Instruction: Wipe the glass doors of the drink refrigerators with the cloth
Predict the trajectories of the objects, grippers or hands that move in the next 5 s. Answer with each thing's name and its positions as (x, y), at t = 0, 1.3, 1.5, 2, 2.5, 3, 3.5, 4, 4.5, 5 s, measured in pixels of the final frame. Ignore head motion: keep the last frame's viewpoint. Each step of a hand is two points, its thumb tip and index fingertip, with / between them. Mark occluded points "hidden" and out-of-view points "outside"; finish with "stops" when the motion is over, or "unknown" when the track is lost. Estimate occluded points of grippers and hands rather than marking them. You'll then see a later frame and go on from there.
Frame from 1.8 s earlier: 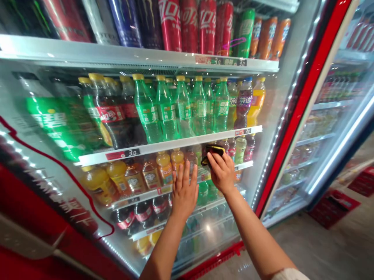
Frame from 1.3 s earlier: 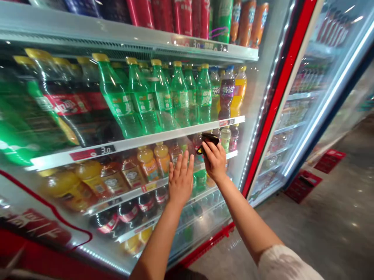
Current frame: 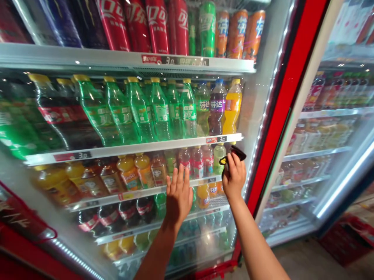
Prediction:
black and yellow cloth: (233, 158) (233, 157) (244, 148) (254, 147) (263, 147) (266, 149) (272, 133) (263, 130) (257, 133) (253, 137)
left hand: (189, 186)/(186, 170) (207, 183)/(209, 168) (213, 181)/(217, 166) (229, 178)/(232, 162) (234, 175)/(240, 158) (239, 175)/(245, 158) (238, 167)/(247, 149) (238, 166)/(246, 147) (232, 164)/(239, 145) (224, 163)/(231, 142)
right hand: (228, 170)/(228, 155) (234, 169)/(230, 156) (243, 160)/(241, 148) (253, 160)/(251, 146) (262, 159)/(260, 142) (263, 160)/(265, 143) (263, 143)/(268, 128) (256, 139)/(256, 127) (251, 143)/(248, 131) (252, 148)/(250, 132)

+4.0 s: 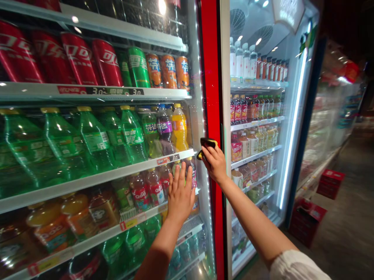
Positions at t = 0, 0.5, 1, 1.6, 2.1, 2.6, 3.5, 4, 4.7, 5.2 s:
black and yellow cloth: (207, 148) (203, 150) (199, 155) (198, 149) (185, 151) (176, 156) (130, 171) (125, 169) (129, 181) (117, 189)
left hand: (192, 186)/(191, 167) (185, 185)/(185, 166) (176, 186)/(176, 165) (166, 186)/(163, 164) (154, 192)/(148, 169) (145, 199)/(137, 175) (125, 208)/(110, 182) (106, 217)/(90, 190) (79, 229)/(65, 199) (78, 232)/(62, 206)
right hand: (204, 156)/(201, 145) (201, 160)/(196, 150) (202, 165)/(194, 152) (199, 161)/(191, 147) (188, 165)/(177, 150) (179, 170)/(166, 158) (137, 186)/(115, 175) (131, 189)/(112, 172) (133, 197)/(115, 187) (121, 206)/(103, 192)

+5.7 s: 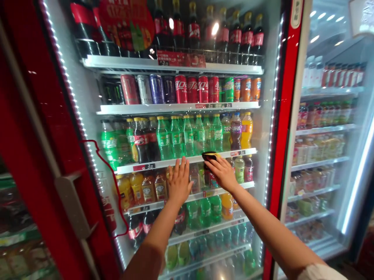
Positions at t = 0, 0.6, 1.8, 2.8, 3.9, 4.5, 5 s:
black and yellow cloth: (211, 159) (209, 161) (206, 150) (189, 156) (166, 160) (146, 157) (135, 164)
left hand: (192, 179)/(189, 160) (186, 180)/(180, 159) (168, 188)/(162, 167) (163, 189)/(157, 167) (135, 200)/(135, 176) (117, 202)/(120, 179) (102, 205)/(100, 183)
right hand: (213, 169)/(205, 161) (212, 171)/(203, 164) (204, 161)/(199, 149) (191, 167)/(183, 156) (165, 168)/(157, 159) (144, 168)/(137, 157) (135, 177)/(123, 166)

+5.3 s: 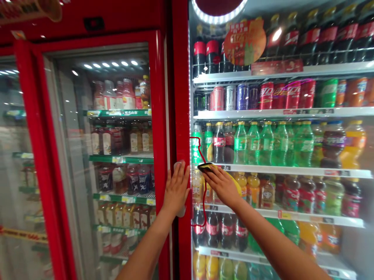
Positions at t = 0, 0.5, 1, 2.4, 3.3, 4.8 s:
black and yellow cloth: (214, 173) (208, 172) (202, 176) (190, 143) (207, 140) (231, 140)
left hand: (188, 186)/(188, 166) (186, 189)/(184, 168) (185, 190)/(183, 170) (185, 188)/(184, 168) (182, 181)/(186, 163) (220, 168)/(222, 150)
right hand: (210, 181)/(201, 174) (202, 180)/(194, 173) (195, 183)/(188, 179) (184, 151)/(176, 148) (204, 151)/(196, 144) (228, 148)/(223, 136)

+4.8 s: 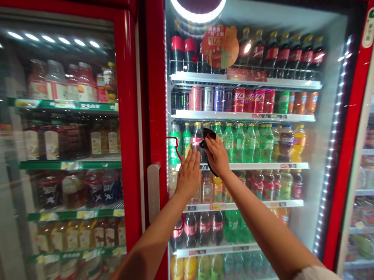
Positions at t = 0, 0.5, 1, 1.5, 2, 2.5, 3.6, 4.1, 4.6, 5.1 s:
black and yellow cloth: (209, 142) (218, 140) (222, 141) (211, 139) (219, 146) (233, 162) (241, 159) (252, 159) (265, 162) (272, 152)
left hand: (198, 170)/(200, 151) (219, 157)/(221, 139) (226, 151)/(227, 139) (215, 146)/(214, 136) (221, 152)/(223, 141) (234, 168)/(237, 158) (240, 165)/(248, 157) (252, 164)/(257, 156) (264, 168)/(271, 159) (272, 159)/(279, 150)
right hand: (205, 150)/(201, 138) (230, 150)/(224, 136) (239, 160)/(237, 145) (245, 166)/(242, 150) (258, 169)/(252, 155) (266, 169)/(256, 160) (271, 168)/(263, 154) (277, 166)/(270, 155) (288, 163)/(280, 155) (300, 162)/(291, 156)

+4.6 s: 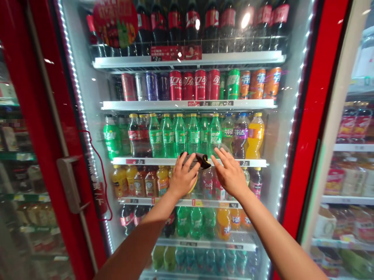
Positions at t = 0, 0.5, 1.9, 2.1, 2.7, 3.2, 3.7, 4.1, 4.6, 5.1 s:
black and yellow cloth: (196, 165) (205, 153) (228, 130) (253, 133) (264, 147) (273, 150) (292, 132) (302, 135) (302, 120) (283, 109)
left hand: (195, 172)/(202, 162) (206, 161)/(211, 152) (230, 139)/(231, 125) (252, 147)/(258, 135) (262, 158)/(273, 146) (271, 157)/(286, 155) (290, 141)/(303, 137) (299, 141)/(309, 138) (300, 127)/(312, 123) (283, 120)/(291, 109)
right hand: (221, 168)/(211, 157) (236, 167)/(226, 159) (270, 162)/(261, 153) (274, 167)/(264, 157) (286, 173)/(273, 162) (298, 173)/(287, 159) (299, 176)/(290, 160) (301, 177)/(289, 162) (300, 172)/(292, 154) (303, 152)/(298, 137)

